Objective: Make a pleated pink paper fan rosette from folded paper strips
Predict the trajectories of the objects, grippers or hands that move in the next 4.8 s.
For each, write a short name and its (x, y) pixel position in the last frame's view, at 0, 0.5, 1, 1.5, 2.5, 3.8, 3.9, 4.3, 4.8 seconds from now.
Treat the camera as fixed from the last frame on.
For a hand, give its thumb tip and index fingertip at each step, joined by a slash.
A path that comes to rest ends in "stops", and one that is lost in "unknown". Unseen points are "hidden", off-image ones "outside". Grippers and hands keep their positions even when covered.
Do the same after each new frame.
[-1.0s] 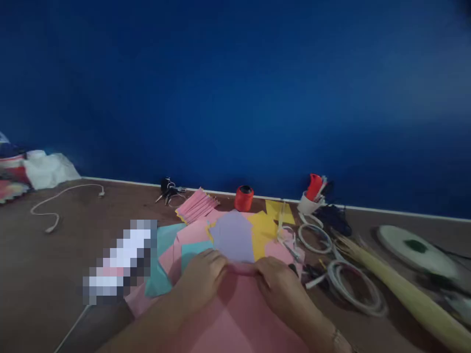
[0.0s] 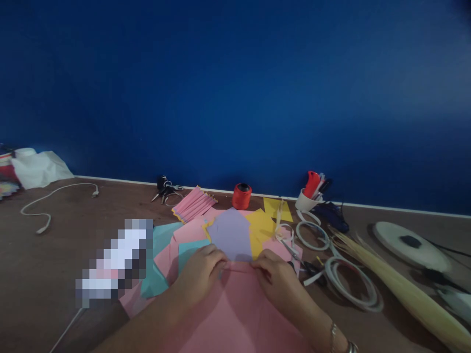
pleated pink paper strip: (238, 266) (239, 265) (237, 266) (237, 265) (240, 271) (240, 263) (239, 258) (236, 283) (243, 282)
left hand: (223, 261)/(229, 269) (223, 261)/(225, 265) (216, 262)/(220, 265) (220, 260)/(222, 267) (225, 270)/(234, 278) (228, 261)/(230, 269) (230, 259)/(229, 268) (248, 273)/(242, 291) (247, 282)/(239, 304)
right hand: (260, 268)/(247, 271) (262, 268)/(251, 270) (264, 271)/(254, 268) (258, 275)/(249, 262) (248, 273)/(245, 281) (253, 264)/(255, 261) (253, 269)/(253, 248) (253, 264)/(252, 275) (254, 258)/(261, 272)

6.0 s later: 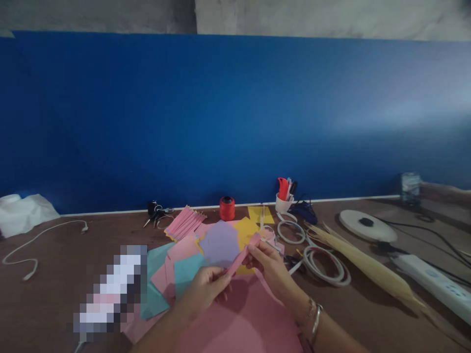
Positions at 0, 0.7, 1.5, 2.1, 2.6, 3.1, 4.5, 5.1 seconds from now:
pleated pink paper strip: (238, 263) (233, 257) (229, 260) (225, 257) (225, 262) (228, 257) (229, 254) (223, 264)
left hand: (234, 274)/(229, 289) (208, 262)/(219, 255) (217, 263)/(215, 248) (209, 255)/(209, 254) (206, 258)/(205, 255) (211, 257)/(213, 253) (214, 257)/(209, 255) (225, 261)/(231, 266)
right hand: (251, 245)/(249, 255) (251, 258)/(247, 241) (243, 264)/(237, 264) (245, 255)/(240, 252) (239, 269)/(235, 259) (248, 250)/(242, 248) (247, 252)/(244, 255) (232, 268)/(232, 272)

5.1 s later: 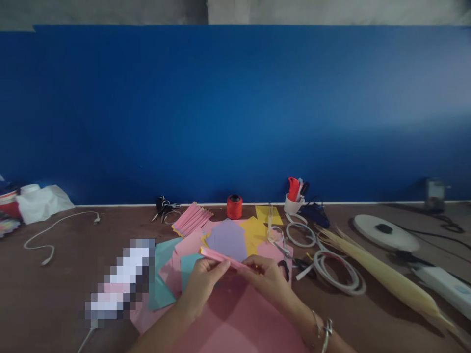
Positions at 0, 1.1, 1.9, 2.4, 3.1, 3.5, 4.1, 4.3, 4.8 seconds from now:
pleated pink paper strip: (230, 263) (231, 261) (232, 268) (233, 265) (229, 258) (232, 265) (236, 275) stops
left hand: (233, 260)/(239, 265) (220, 250)/(224, 245) (226, 257)/(232, 255) (226, 254)/(227, 248) (229, 257)/(230, 258) unknown
right hand: (239, 268)/(239, 272) (242, 269)/(240, 274) (242, 264)/(239, 266) (249, 260)/(247, 251) (242, 267)/(234, 264) (254, 270)/(238, 253) (250, 281)/(246, 286) (254, 278)/(251, 286) (256, 275)/(248, 280)

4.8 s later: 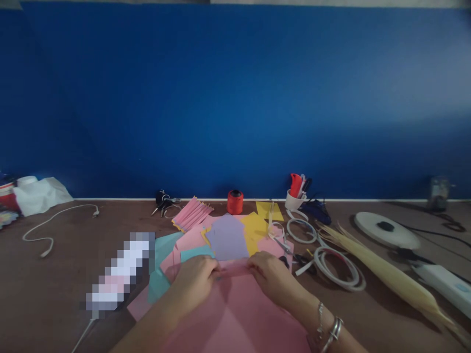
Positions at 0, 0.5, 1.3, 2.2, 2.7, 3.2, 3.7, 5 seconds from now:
left hand: (215, 271)/(219, 281) (217, 268)/(214, 279) (210, 270)/(210, 277) (200, 272)/(207, 278) (200, 273)/(205, 275) (218, 277)/(226, 278) (201, 277)/(206, 283) (212, 263)/(218, 261)
right hand: (256, 270)/(248, 275) (254, 267)/(249, 272) (255, 267)/(251, 270) (258, 268)/(254, 275) (257, 269)/(252, 266) (252, 272)/(244, 277) (253, 269)/(250, 277) (240, 273)/(229, 258)

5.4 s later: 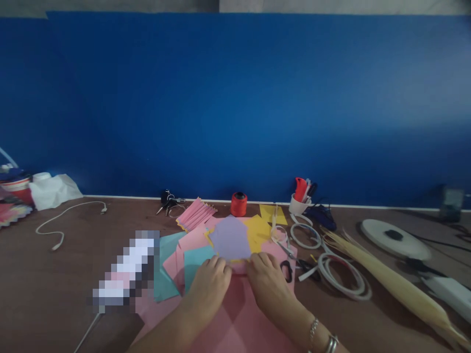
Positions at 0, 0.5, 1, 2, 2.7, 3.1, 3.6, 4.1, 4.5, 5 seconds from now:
pleated pink paper strip: (238, 268) (237, 269) (236, 269) (238, 262) (236, 269) (233, 241) (227, 256) (219, 250) (227, 248) (228, 252)
left hand: (222, 275)/(227, 277) (220, 270)/(228, 276) (221, 265)/(225, 273) (219, 267)/(227, 266) (211, 269)/(215, 276) (206, 243)/(207, 241) (229, 250)/(224, 257) (220, 245)/(220, 247) (236, 259)/(233, 252) (229, 251)/(227, 254)
right hand: (253, 273)/(244, 271) (257, 271)/(248, 275) (257, 266)/(248, 271) (257, 265)/(251, 263) (262, 274)/(254, 276) (252, 265)/(249, 262) (242, 268)/(239, 275) (245, 280)/(239, 257) (240, 272)/(232, 278) (298, 264)/(296, 263)

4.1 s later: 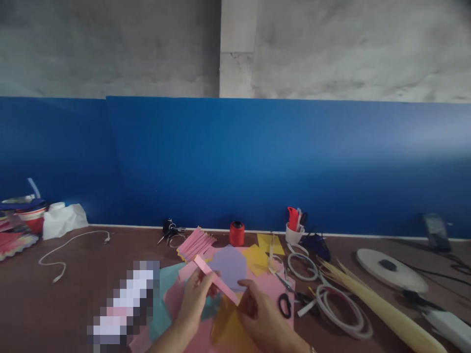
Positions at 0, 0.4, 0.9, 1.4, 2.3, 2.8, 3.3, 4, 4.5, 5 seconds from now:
pleated pink paper strip: (217, 280) (224, 277) (226, 281) (221, 280) (228, 295) (232, 302) (233, 307) (222, 290) (237, 309) (238, 310)
black-handled scissors: (289, 289) (289, 289) (288, 290) (294, 298) (294, 268) (254, 282) (245, 284) (252, 280) (240, 294) (239, 301)
left hand: (218, 274)/(218, 278) (233, 288)/(231, 281) (227, 280)/(225, 284) (223, 277)/(223, 273) (224, 276)/(223, 274) (222, 274)/(225, 271) (224, 275)/(224, 282) (217, 267)/(215, 272) (225, 278)/(222, 288) (226, 281)/(223, 284)
right hand: (243, 316)/(237, 290) (237, 304)/(230, 312) (295, 298)/(294, 297) (310, 304)/(297, 295) (296, 279)/(293, 267) (248, 289)/(242, 280) (247, 294)/(242, 279) (251, 282)/(245, 276) (240, 302)/(233, 296) (236, 312)/(227, 306)

